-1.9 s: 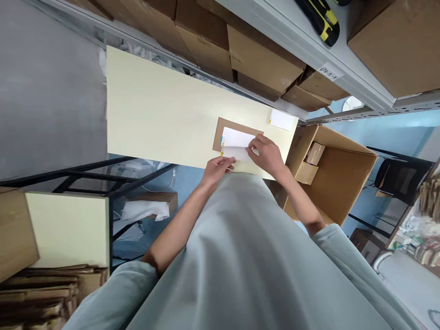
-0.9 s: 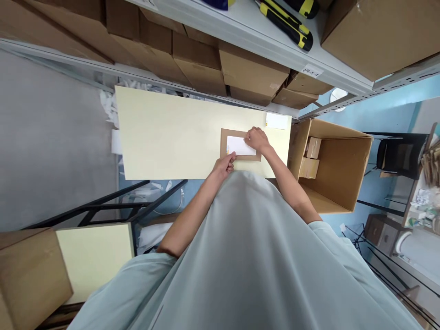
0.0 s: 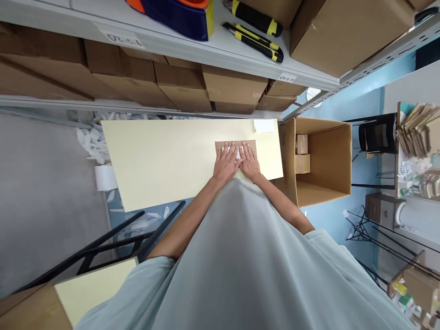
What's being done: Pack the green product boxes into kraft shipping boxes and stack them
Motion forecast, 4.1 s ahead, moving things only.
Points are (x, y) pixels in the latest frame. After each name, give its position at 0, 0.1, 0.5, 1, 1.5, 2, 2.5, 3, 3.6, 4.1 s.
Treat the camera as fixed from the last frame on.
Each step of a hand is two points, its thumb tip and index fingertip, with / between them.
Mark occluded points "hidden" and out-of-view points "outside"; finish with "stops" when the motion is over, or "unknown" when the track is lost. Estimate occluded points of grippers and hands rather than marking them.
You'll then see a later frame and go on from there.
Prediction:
small taped kraft box: (236, 151) (236, 151) (236, 151) (236, 151) (236, 151) (236, 151) (237, 156) (296, 176) (322, 186) (318, 176)
white shipping label: (238, 153) (237, 155) (236, 156) (236, 156) (236, 156) (236, 156) (238, 156) (300, 169) (328, 181) hidden
left hand: (240, 160)/(238, 147) (236, 161)/(234, 147) (229, 161)/(229, 147) (213, 159)/(211, 145) unknown
right hand: (238, 159)/(239, 147) (240, 159)/(243, 147) (244, 159)/(247, 147) (249, 161)/(250, 149) (247, 162)/(250, 151) (247, 162)/(250, 151) (251, 161)/(255, 158) (302, 189)/(307, 177) (313, 201)/(331, 192) (314, 189)/(322, 179)

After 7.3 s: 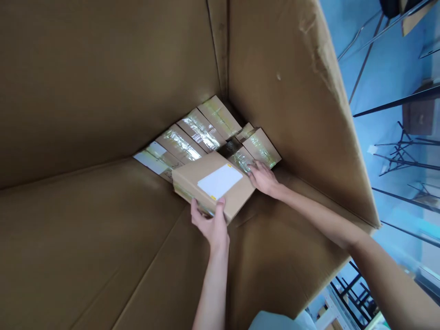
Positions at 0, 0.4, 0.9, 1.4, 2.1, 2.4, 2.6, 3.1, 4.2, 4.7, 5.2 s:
small taped kraft box: (212, 186) (216, 112) (220, 108) (234, 117) (234, 117) (234, 117) (234, 117) (234, 117) hidden hidden hidden
white shipping label: (220, 182) (237, 108) hidden hidden hidden hidden hidden hidden hidden hidden hidden
left hand: (221, 199)/(192, 198) (239, 122)/(217, 120) (234, 128)/(210, 114) unknown
right hand: (250, 172)/(245, 166) (246, 138)/(242, 123) (242, 125)/(248, 113) (257, 205)/(255, 198) unknown

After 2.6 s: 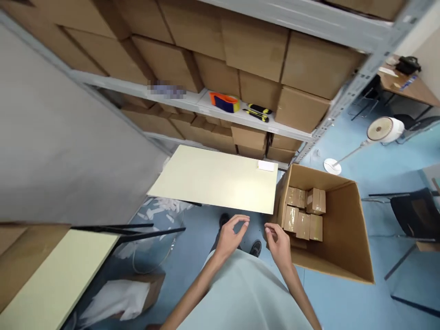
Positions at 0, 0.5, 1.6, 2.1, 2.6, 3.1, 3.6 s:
left hand: (246, 221)/(249, 222) (184, 187)/(187, 189) (191, 161)/(192, 158) (191, 165)/(193, 158) (192, 164)/(193, 158) (187, 163)/(194, 159) (106, 277)/(107, 266)
right hand: (267, 228)/(263, 226) (218, 185)/(222, 181) (204, 168)/(206, 162) (206, 170)/(206, 163) (206, 170)/(207, 163) (204, 163)/(208, 160) (180, 176)/(187, 171)

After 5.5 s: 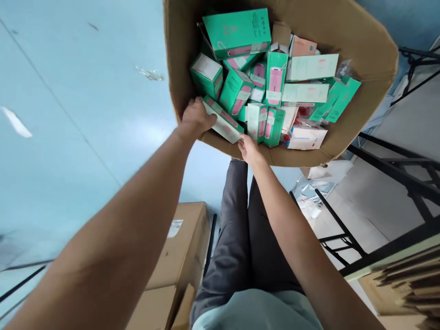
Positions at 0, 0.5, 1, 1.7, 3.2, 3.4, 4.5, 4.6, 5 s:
green product box: (223, 121) (281, 215) outside outside outside outside outside outside outside

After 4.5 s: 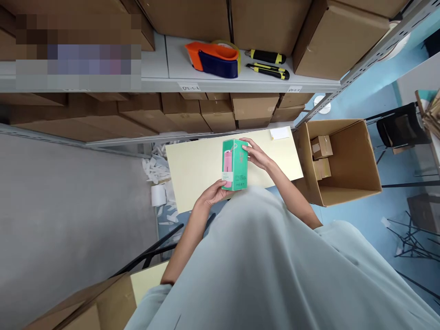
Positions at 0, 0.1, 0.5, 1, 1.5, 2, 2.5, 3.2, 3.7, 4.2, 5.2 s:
green product box: (234, 165) (234, 164) (237, 165) (238, 166) (239, 170) (242, 168) (244, 171) (245, 173) (254, 160) (256, 169) (180, 170)
left hand: (228, 181)/(235, 177) (227, 179)/(235, 177) (233, 179)/(230, 168) (228, 181)/(234, 174) (237, 183)/(237, 174) (239, 180)/(234, 170) (233, 182)/(236, 178) (235, 153)/(243, 159) (251, 177)/(248, 173) (256, 157)/(250, 160) (184, 187)/(174, 178)
right hand: (239, 147)/(237, 142) (238, 148)/(236, 143) (238, 152)/(242, 145) (249, 151)/(244, 144) (245, 153)/(243, 147) (246, 154)/(246, 148) (253, 155)/(248, 147) (252, 191)/(250, 192) (259, 143)/(261, 146) unknown

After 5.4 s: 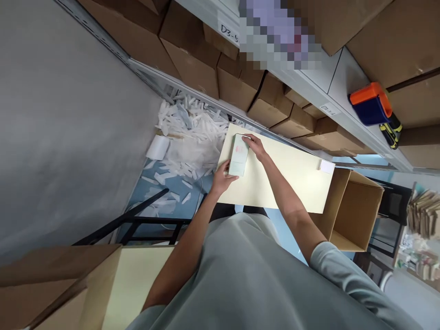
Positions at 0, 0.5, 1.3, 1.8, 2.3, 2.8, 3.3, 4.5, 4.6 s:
foldable kraft box with white label: hidden hidden outside outside outside outside (170, 290) (301, 185) (302, 187)
left hand: (240, 177)/(232, 161) (226, 182)/(224, 168) outside outside outside outside outside (291, 192)/(289, 183) (292, 191)/(288, 184)
right hand: (242, 137)/(242, 137) (245, 143)/(247, 135) (195, 309)/(191, 293) outside outside outside (298, 288)/(294, 259) (324, 202)/(320, 193) (328, 204)/(322, 196)

